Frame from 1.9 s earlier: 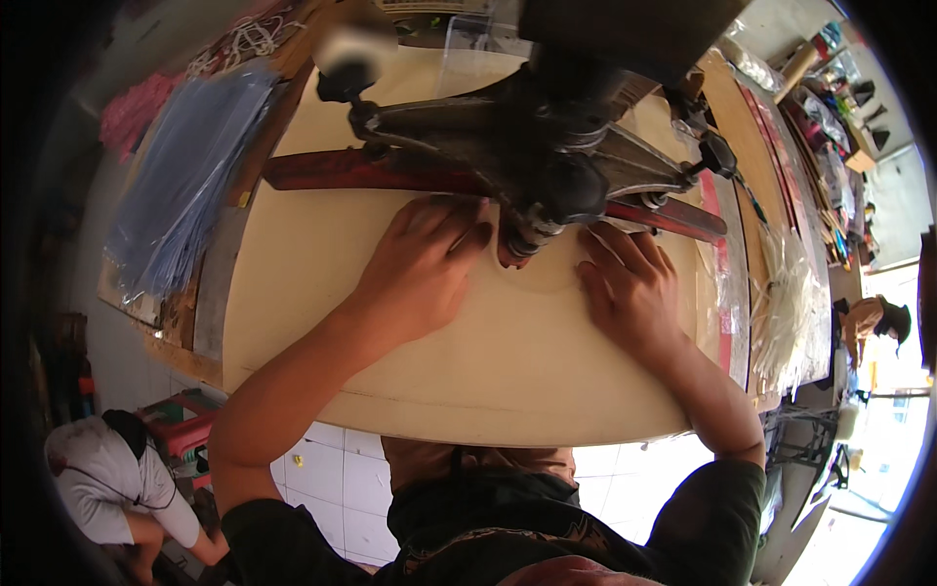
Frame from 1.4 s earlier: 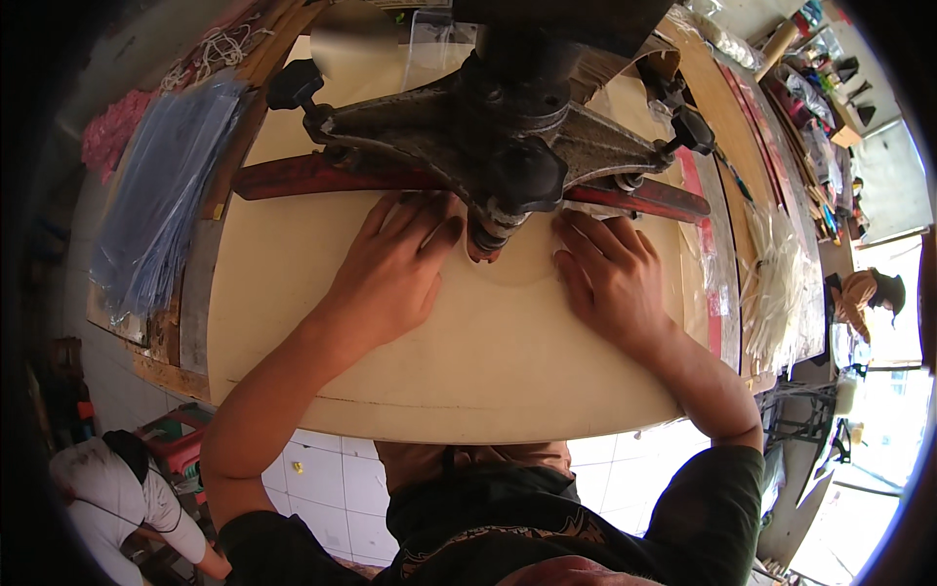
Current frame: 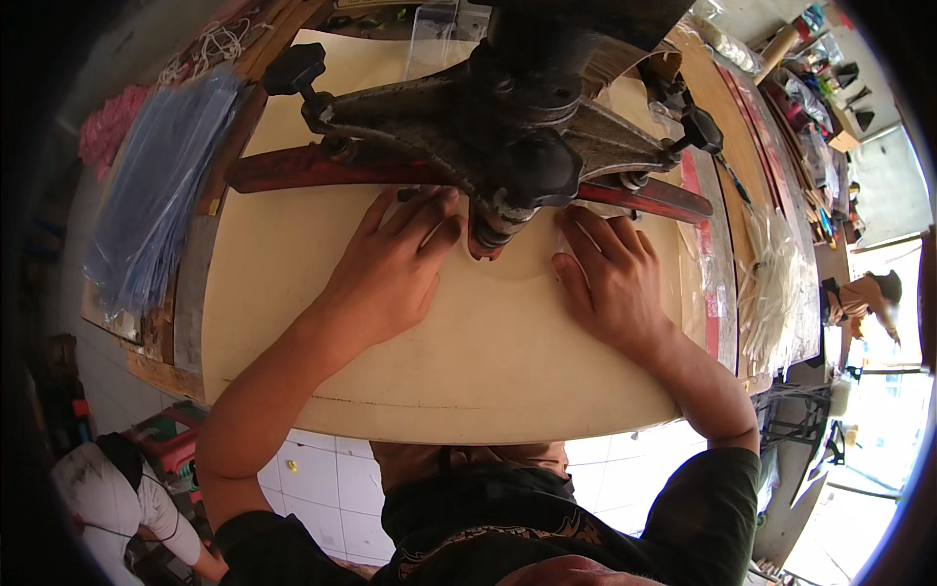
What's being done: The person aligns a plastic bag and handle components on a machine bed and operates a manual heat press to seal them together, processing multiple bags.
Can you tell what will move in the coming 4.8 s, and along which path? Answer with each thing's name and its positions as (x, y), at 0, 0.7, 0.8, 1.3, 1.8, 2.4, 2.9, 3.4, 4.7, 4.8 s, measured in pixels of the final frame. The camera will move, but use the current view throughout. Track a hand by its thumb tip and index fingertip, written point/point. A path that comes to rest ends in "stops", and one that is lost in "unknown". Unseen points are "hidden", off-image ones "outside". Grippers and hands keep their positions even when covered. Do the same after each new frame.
clear plastic handle strip: (511, 281) (511, 284) (513, 283) (512, 281) (513, 281) (516, 278) (519, 279) (520, 278) (528, 270) (528, 269)

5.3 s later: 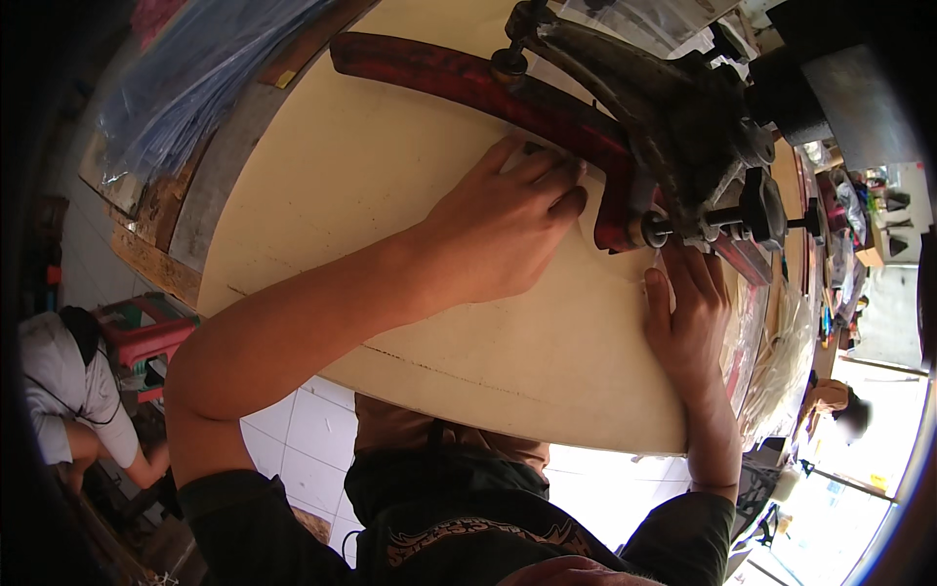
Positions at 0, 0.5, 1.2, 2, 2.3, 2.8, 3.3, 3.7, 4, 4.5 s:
left hand: (537, 229)/(572, 190) (539, 233)/(550, 218) (539, 230)/(565, 193) stops

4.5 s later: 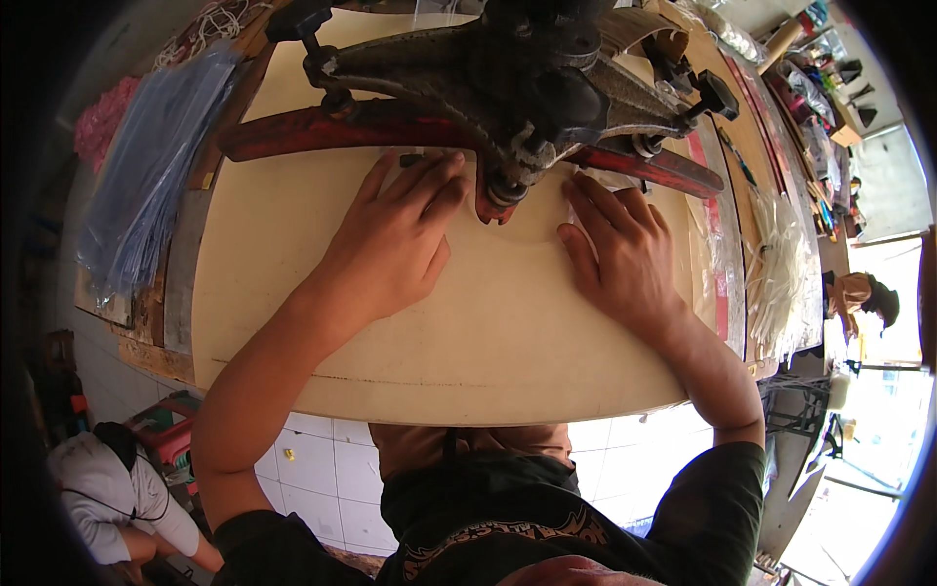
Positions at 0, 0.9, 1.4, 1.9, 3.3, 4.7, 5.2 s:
left hand: (434, 227)/(457, 181) (435, 229)/(455, 181) (436, 227)/(457, 180) (435, 228)/(459, 180) (437, 229)/(458, 184) (249, 298)/(261, 294) (253, 304)/(259, 302)
right hand: (568, 229)/(577, 186) (569, 230)/(577, 185) (569, 230)/(577, 187) (570, 231)/(577, 188) (570, 254)/(584, 261) (693, 327)/(688, 351) (691, 327)/(684, 349)

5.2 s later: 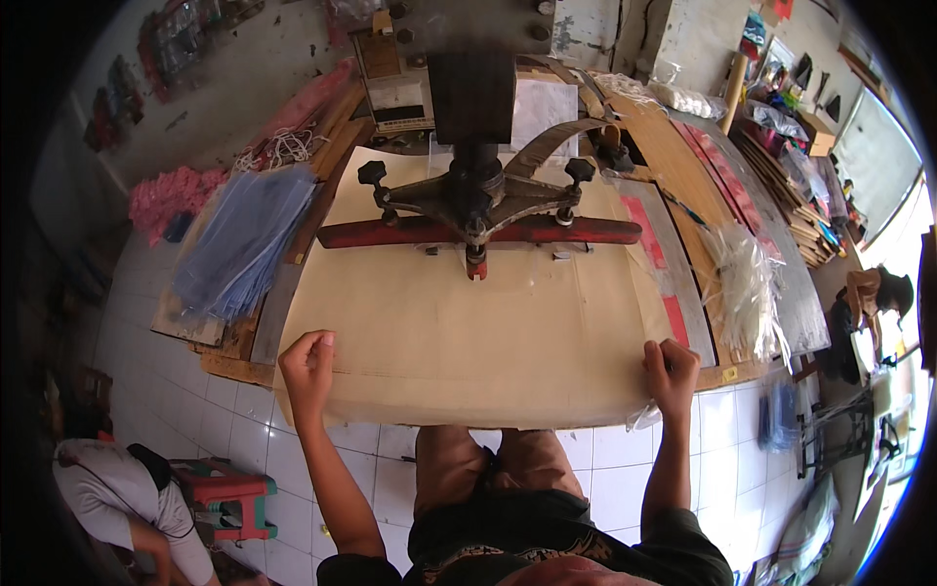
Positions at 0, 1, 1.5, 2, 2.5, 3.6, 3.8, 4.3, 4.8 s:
right hand: (649, 342)/(652, 364) (659, 346)/(661, 371) (666, 347)/(662, 370) stops

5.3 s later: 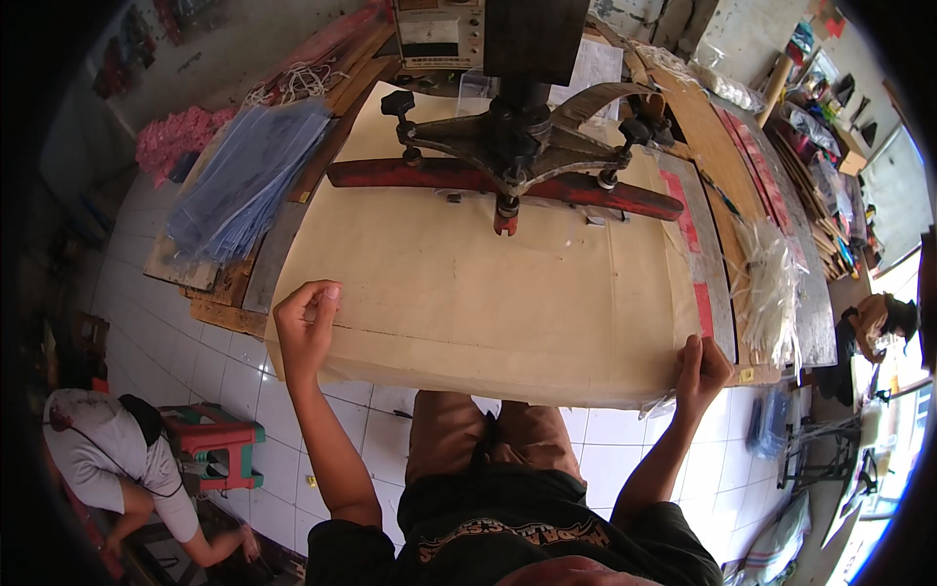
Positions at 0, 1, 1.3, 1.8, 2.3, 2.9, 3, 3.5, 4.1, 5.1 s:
left hand: (334, 287)/(338, 288) (402, 269)/(396, 262) (467, 213)/(464, 209) (469, 206)/(476, 197) (474, 206)/(473, 200) (461, 209)/(460, 208) (460, 211)/(459, 211) (459, 218)/(463, 214) (465, 215)/(462, 215) (470, 205)/(473, 195)
right hand: (695, 334)/(687, 364) (644, 301)/(647, 292) (601, 210)/(605, 212) (592, 222)/(587, 212) (589, 224)/(583, 205) (592, 226)/(583, 206) (592, 228)/(582, 208) (590, 232)/(581, 213) (585, 237)/(578, 213) (577, 230)/(571, 210)

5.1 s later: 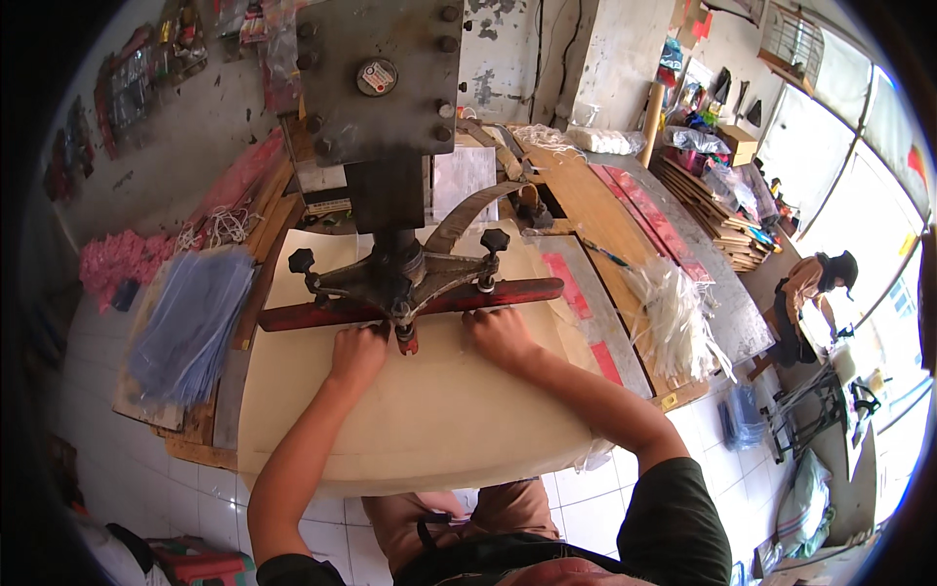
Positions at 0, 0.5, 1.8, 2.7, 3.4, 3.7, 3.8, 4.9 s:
left hand: (383, 333)/(383, 324) (385, 331)/(378, 337) (388, 341)/(381, 344) (386, 345)/(382, 344) (390, 338)/(384, 342) (388, 340)/(381, 343) stops
right hand: (479, 332)/(470, 315) (479, 335)/(473, 321) (480, 339)/(485, 336) stops

